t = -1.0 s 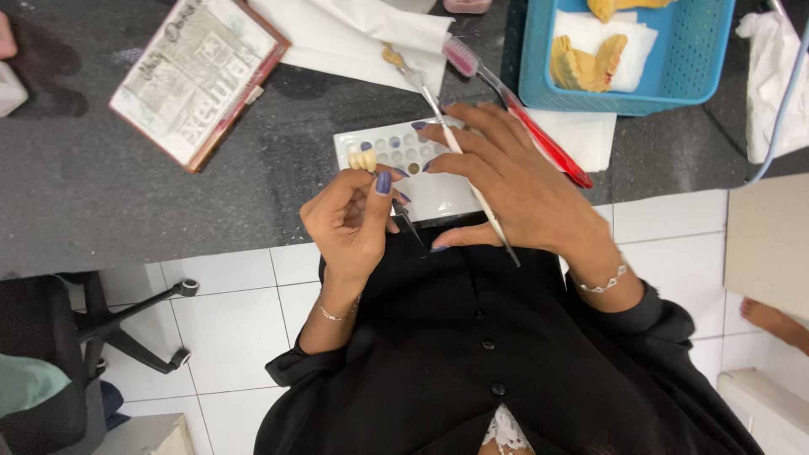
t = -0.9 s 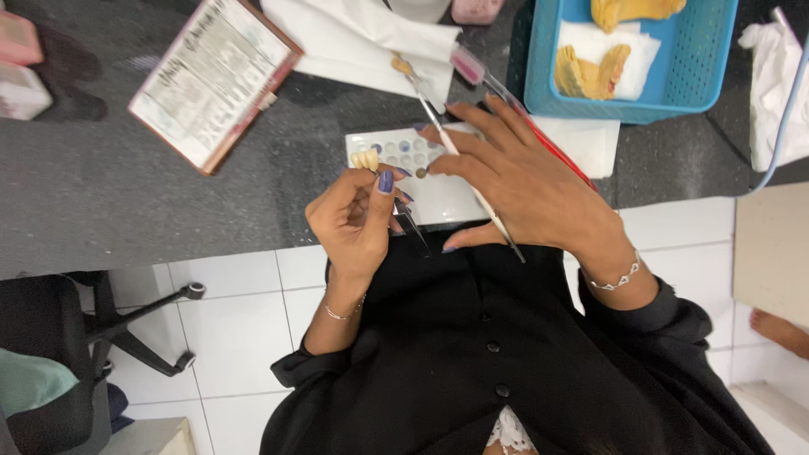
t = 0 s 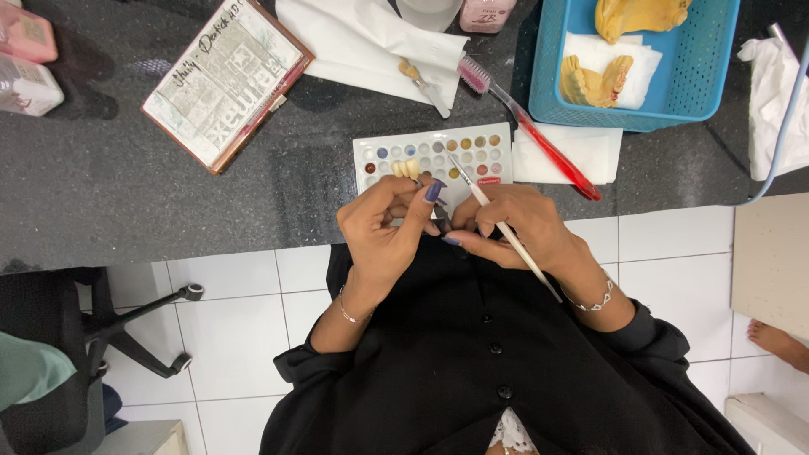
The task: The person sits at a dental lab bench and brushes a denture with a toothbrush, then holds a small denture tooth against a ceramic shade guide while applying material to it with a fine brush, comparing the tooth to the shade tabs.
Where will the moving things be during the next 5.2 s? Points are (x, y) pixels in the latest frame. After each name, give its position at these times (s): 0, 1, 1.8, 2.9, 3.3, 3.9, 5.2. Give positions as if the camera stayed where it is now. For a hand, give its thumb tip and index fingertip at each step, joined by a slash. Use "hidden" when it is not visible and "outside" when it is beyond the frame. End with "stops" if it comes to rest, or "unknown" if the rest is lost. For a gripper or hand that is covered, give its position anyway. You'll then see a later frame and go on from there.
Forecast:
white stain palette with colored wells: (432, 172) (431, 175) (431, 175) (431, 175) (432, 178) (399, 167) (402, 165)
fine white-handled brush: (503, 227) (546, 192) (570, 212) (555, 177) (498, 192) (470, 208) (496, 178)
metal tweezers: (435, 210) (436, 226) (431, 224) (423, 225) (402, 195) (364, 243) (350, 246)
small ivory denture teeth: (406, 168) (418, 174) (400, 184) (390, 188) (364, 142) (332, 184) (300, 195)
left hand: (431, 190)/(426, 189) (436, 195)/(429, 197) (425, 197)/(420, 198) (412, 198)/(411, 201) (389, 160)/(391, 165) (354, 205)/(359, 219) (332, 217)/(337, 228)
right hand: (452, 237)/(487, 226) (508, 171)/(519, 171) (541, 185)/(542, 144) (521, 181)/(533, 158) (470, 249)/(476, 190) (434, 237)/(452, 190) (476, 181)/(481, 162)

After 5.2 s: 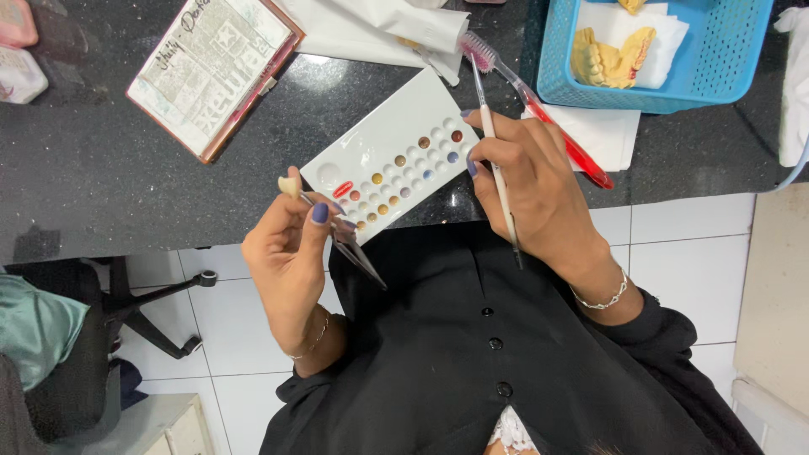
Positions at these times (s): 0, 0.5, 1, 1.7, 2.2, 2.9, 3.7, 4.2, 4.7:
white stain palette with colored wells: (393, 157) (411, 159) (426, 152) stops
fine white-handled brush: (497, 167) (512, 196) (555, 187) (579, 187) (586, 154) (610, 164) (502, 229) (456, 236) (480, 213)
metal tweezers: (344, 239) (354, 242) (342, 216) (355, 235) (328, 252) (357, 228) (386, 201) (393, 196) (378, 189)
small ivory denture teeth: (289, 186) (312, 174) (294, 156) (330, 178) (306, 182) (336, 166) (329, 146) (340, 155) (300, 146)
left hand: (324, 209)/(330, 220) (335, 203)/(345, 212) (322, 177)/(328, 189) (348, 191)/(347, 204) (320, 196)/(328, 211) (354, 184)/(354, 195) (370, 166)/(366, 176) (394, 175)/(381, 169) (392, 190)/(384, 171)
right hand: (476, 169)/(481, 151) (484, 201)/(499, 179) (486, 226)/(538, 178) (548, 179)/(573, 172) (544, 159)/(572, 150) (582, 171)/(599, 156) (456, 224)/(461, 207) (426, 248)/(444, 244) (438, 223)/(457, 215)

